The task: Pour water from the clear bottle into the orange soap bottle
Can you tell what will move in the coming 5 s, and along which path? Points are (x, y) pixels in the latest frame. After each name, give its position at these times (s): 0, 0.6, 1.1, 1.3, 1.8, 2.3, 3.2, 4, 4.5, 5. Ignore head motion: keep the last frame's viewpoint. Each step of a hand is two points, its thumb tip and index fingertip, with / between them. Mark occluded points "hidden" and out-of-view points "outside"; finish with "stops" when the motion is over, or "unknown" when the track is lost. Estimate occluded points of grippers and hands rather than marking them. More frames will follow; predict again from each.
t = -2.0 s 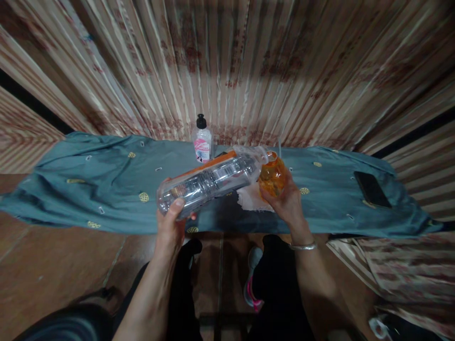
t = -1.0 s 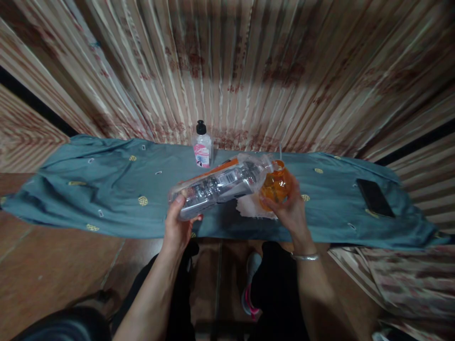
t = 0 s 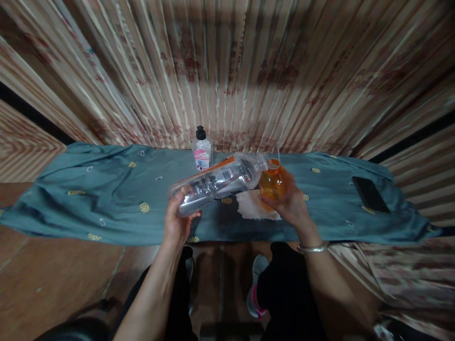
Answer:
large clear plastic bottle: (218, 183) (217, 175) (217, 181) (216, 184) (215, 187) (216, 188) (213, 189) (210, 189) stops
orange soap bottle: (274, 183) (274, 171) (273, 181) (272, 184) (272, 185) (273, 186) hidden (272, 186) stops
left hand: (184, 189)/(187, 188) (180, 180)/(184, 180) (185, 186)/(186, 185) (185, 191)/(188, 191) (185, 194)/(186, 190) (185, 196)/(184, 189) (182, 196)/(179, 187) (179, 199)/(173, 186) (176, 199)/(170, 185) (176, 200)/(169, 185)
right hand: (258, 195)/(274, 167) (259, 189)/(275, 156) (260, 193)/(275, 162) stops

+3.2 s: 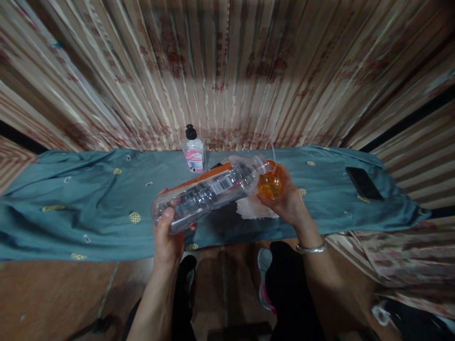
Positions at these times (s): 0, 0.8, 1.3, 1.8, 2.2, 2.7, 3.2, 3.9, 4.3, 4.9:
left hand: (173, 205)/(170, 193) (170, 208)/(163, 193) (166, 208)/(159, 192) stops

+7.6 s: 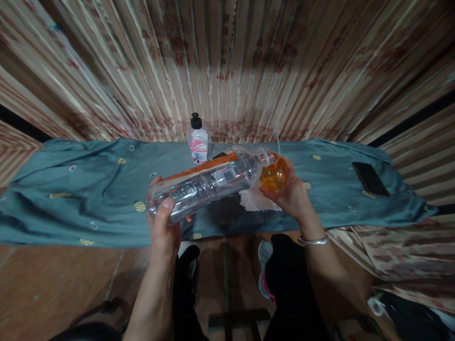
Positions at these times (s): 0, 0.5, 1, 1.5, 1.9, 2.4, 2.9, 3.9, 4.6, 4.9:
large clear plastic bottle: (208, 183) (208, 183) (208, 184) (211, 183) (217, 183) (210, 184) stops
left hand: (174, 196)/(162, 180) (174, 196)/(163, 181) (175, 196)/(165, 181) (178, 196)/(168, 181) (182, 194)/(172, 179) (178, 195)/(168, 180) stops
right hand: (260, 188)/(274, 156) (259, 188)/(274, 156) (259, 189)/(275, 155) (261, 187)/(279, 154) stops

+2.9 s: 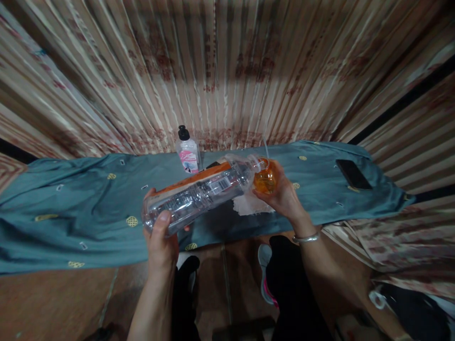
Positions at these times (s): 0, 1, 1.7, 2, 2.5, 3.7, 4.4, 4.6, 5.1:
large clear plastic bottle: (200, 194) (201, 194) (202, 194) (202, 194) (202, 194) (206, 191) (207, 190) stops
left hand: (169, 208)/(158, 194) (169, 208)/(158, 193) (169, 210)/(157, 193) (169, 208)/(157, 193) (170, 208)/(157, 193) (175, 207)/(168, 199) (179, 210)/(164, 191) (181, 211)/(165, 193) (184, 213)/(164, 192)

